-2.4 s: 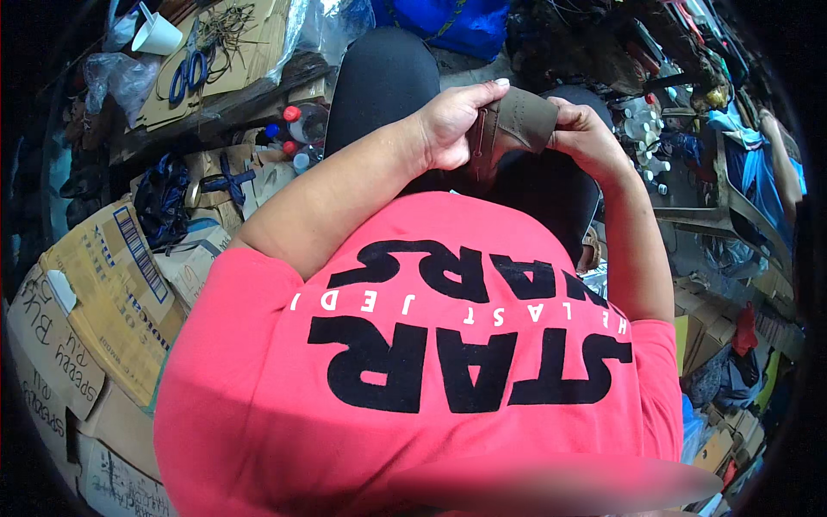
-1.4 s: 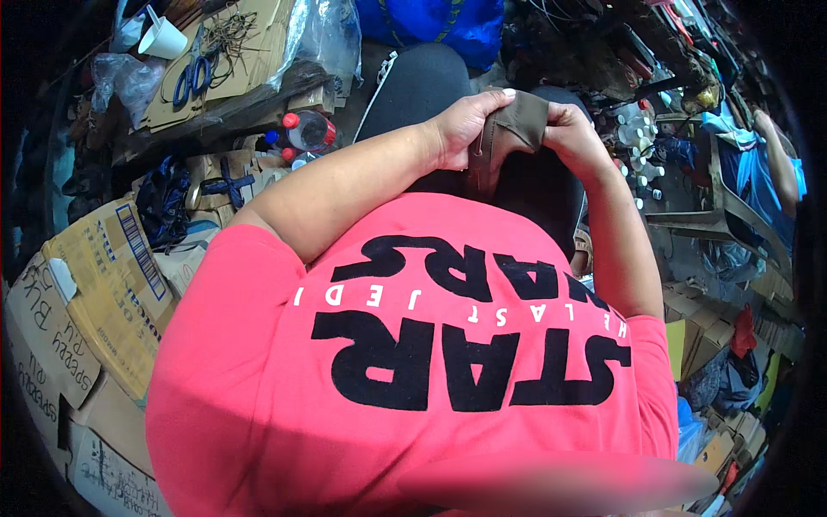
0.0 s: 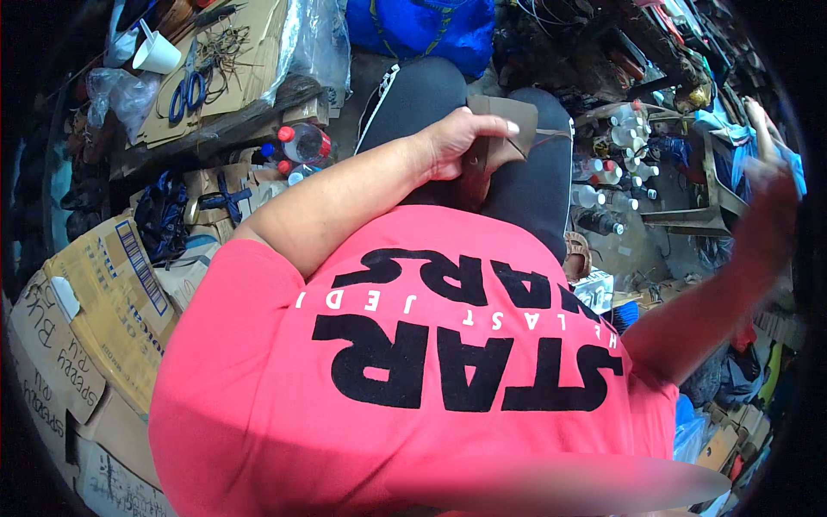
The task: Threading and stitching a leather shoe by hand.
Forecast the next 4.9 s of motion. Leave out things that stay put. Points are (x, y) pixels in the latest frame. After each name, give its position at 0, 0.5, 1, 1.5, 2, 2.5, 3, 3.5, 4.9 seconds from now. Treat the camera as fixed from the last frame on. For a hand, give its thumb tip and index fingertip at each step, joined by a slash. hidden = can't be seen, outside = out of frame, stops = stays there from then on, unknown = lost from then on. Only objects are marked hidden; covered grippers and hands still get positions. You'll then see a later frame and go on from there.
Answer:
brown leather shoe upper: (498, 140) (493, 141) (490, 140) (488, 139) (485, 139) (491, 135) (484, 140) (490, 139) (481, 135)
tan stitching thread with needles: (549, 132) (517, 128) (517, 126) (510, 144) (493, 133) (493, 129) (474, 132) (511, 155) (409, 112)
left hand: (512, 119)/(518, 124) (504, 152)/(518, 137) (496, 133)/(507, 128) (481, 124)/(493, 127) (483, 126)/(496, 129) (488, 135)/(498, 129) (446, 153)/(461, 141) (476, 127)/(475, 121) (162, 68)/(173, 66)
right hand: (770, 181)/(770, 153) (532, 150)/(528, 138) (525, 148)/(521, 141) (510, 140)/(506, 135) (508, 138)/(504, 139) (512, 137)/(518, 133) (501, 121)/(496, 74) (552, 119)/(555, 123) (509, 151)/(509, 152)

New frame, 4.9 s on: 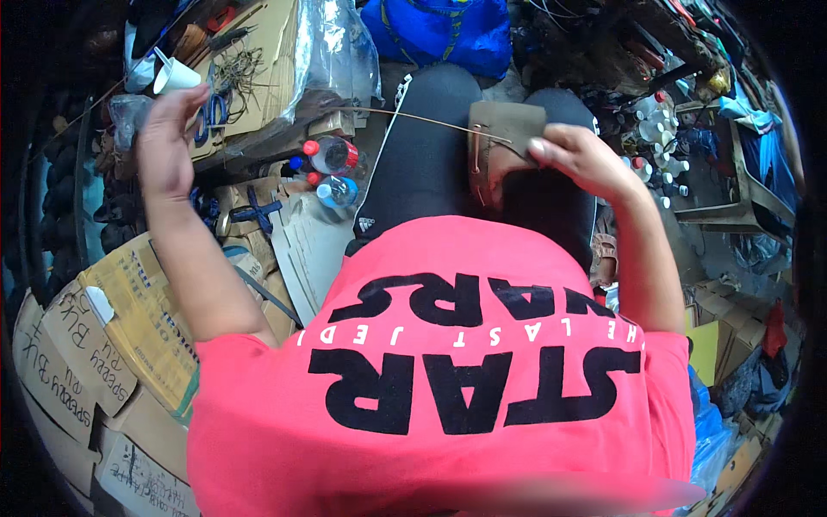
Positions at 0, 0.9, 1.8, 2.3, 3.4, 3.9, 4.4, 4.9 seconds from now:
tan stitching thread with needles: (426, 120) (542, 153) (515, 152) (512, 151) (543, 160) (511, 147) (528, 158) (518, 150)
left hand: (179, 93)/(191, 90) (491, 98)/(524, 119) (489, 97)/(522, 121) (504, 109)/(525, 126) (521, 103)/(536, 118) (522, 103)/(530, 118) (460, 185)/(443, 176) (403, 67)/(397, 107)
right hand: (529, 155)/(530, 156) (644, 142)/(641, 125) (525, 143)/(512, 128) (526, 149)/(511, 136) (563, 151)/(561, 134) (526, 141)/(529, 134) unknown

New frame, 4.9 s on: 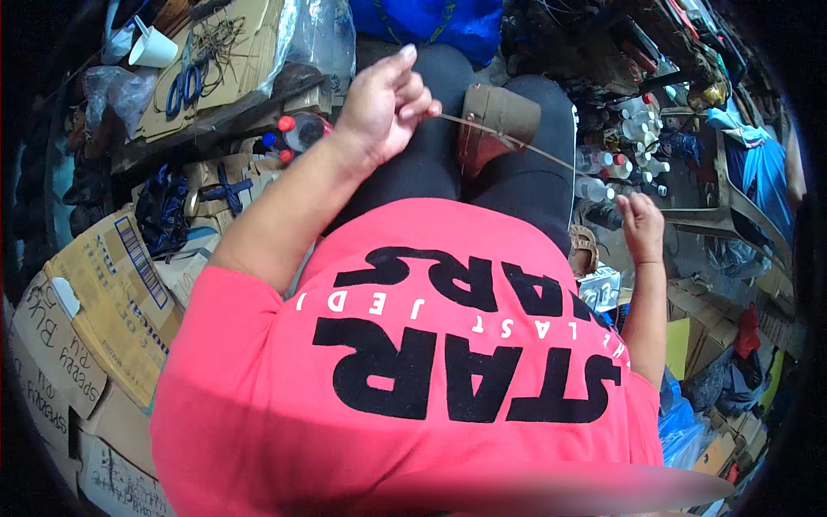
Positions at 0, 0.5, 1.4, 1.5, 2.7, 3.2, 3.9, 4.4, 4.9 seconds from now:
brown leather shoe upper: (495, 124) (495, 124) (514, 133) (517, 133) (516, 129) (514, 128) (514, 128) (505, 123) (507, 125)
tan stitching thread with needles: (507, 137) (485, 120) (512, 140) (512, 140) (514, 137) (515, 136) (519, 136) (507, 133) (505, 134)
left hand: (398, 43)/(387, 83) (108, 58)/outside (501, 125)/(522, 94) (509, 126)/(524, 94) (504, 124)/(519, 90) (503, 123)/(520, 91) (510, 124)/(520, 91) (464, 105)/(492, 98) (485, 113)/(496, 111)
right hand: (616, 196)/(628, 208) (613, 201)/(619, 191) (537, 140)/(570, 121) (541, 140)/(574, 122) (543, 148)/(541, 138) (535, 152)/(533, 140) (531, 146)/(531, 138) (537, 155)/(525, 136) (543, 149)/(524, 133)

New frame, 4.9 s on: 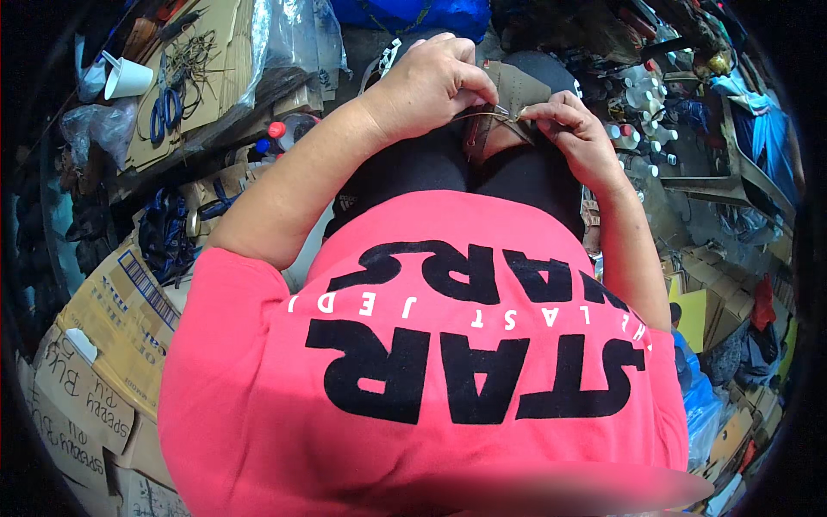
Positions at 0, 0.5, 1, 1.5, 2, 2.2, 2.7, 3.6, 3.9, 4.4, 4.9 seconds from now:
tan stitching thread with needles: (505, 116) (498, 115) (496, 110) (500, 116) (502, 111) (503, 109) (505, 114) (491, 104) (487, 103) (500, 104) (504, 107)
left hand: (481, 98)/(493, 96) (469, 101)/(486, 101) (470, 96)/(489, 95) (492, 109)/(489, 97) (485, 97)/(481, 87) (480, 102)/(483, 98) (476, 108)/(484, 100) (290, 14)/(293, 30) (282, 23)/(285, 18) (489, 83)/(501, 53) (491, 87)/(504, 53)
right hand: (547, 130)/(525, 115) (537, 133)/(519, 116) (527, 131)/(518, 110) (511, 119)/(510, 109) (536, 124)/(536, 120) (534, 116)/(530, 112) (527, 120)/(520, 115) (659, 102)/(647, 95) (684, 148)/(678, 141) (545, 125)/(544, 115) (536, 120)/(533, 107)

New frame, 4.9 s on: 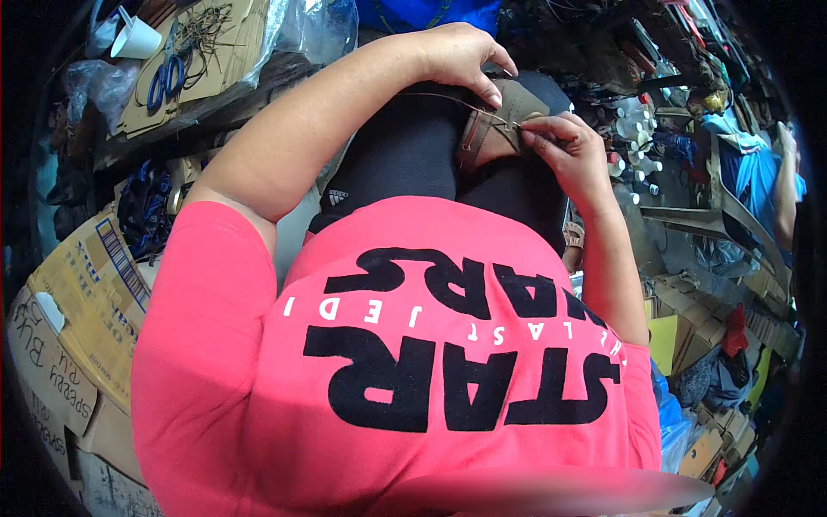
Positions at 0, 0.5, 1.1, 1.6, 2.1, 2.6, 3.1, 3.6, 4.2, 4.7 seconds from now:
tan stitching thread with needles: (501, 121) (503, 121) (500, 119) (494, 118) (497, 119) (495, 121) (502, 117) (489, 130) (491, 120) (480, 115)
left hand: (492, 101)/(509, 71) (496, 108)/(507, 74) (478, 86)/(499, 70) (469, 100)/(479, 99) (469, 105)/(482, 105) (478, 116)/(481, 104) (473, 104)/(469, 96) (441, 110)/(451, 111) (444, 106)/(451, 100) (437, 102)/(437, 101)
right hand: (531, 137)/(530, 125) (526, 137)/(524, 126) (523, 141)/(519, 125) (540, 140)/(518, 120) (527, 137)/(515, 120) (514, 135)/(510, 117) (535, 128)/(535, 127) (549, 144)/(539, 141) (546, 125)/(552, 122) (521, 133)/(525, 127)

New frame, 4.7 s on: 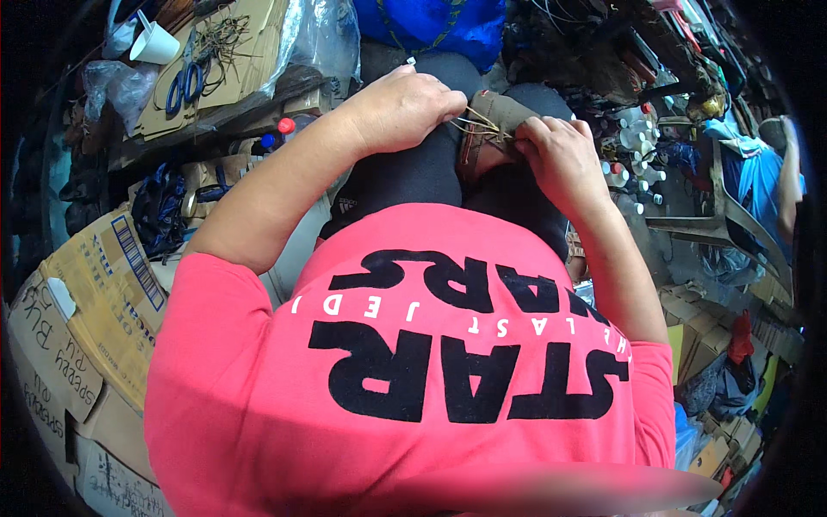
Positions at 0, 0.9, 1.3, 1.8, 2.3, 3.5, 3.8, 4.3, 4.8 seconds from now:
brown leather shoe upper: (492, 129) (492, 129) (492, 129) (501, 137) (503, 139) (486, 133) (486, 133) (498, 111) (496, 114)
tan stitching thread with needles: (485, 127) (475, 124) (486, 134) (517, 147) (512, 145) (488, 128) (506, 135) (523, 130) (450, 97)
left hand: (444, 114)/(444, 113) (418, 102)/(421, 101) (465, 58)/(465, 78) (520, 124)/(521, 100) (521, 132)/(519, 107) (335, 97)/(317, 93) (458, 120)/(473, 96) (502, 166)/(509, 161) (351, 100)/(337, 96)
right hand: (524, 143)/(528, 137) (547, 152)/(548, 144) (533, 147)/(532, 145) (558, 183)/(562, 170) (542, 158)/(543, 150) (615, 192)/(622, 192) (575, 149)/(573, 124) (532, 121)/(522, 102) (532, 100)/(526, 88)

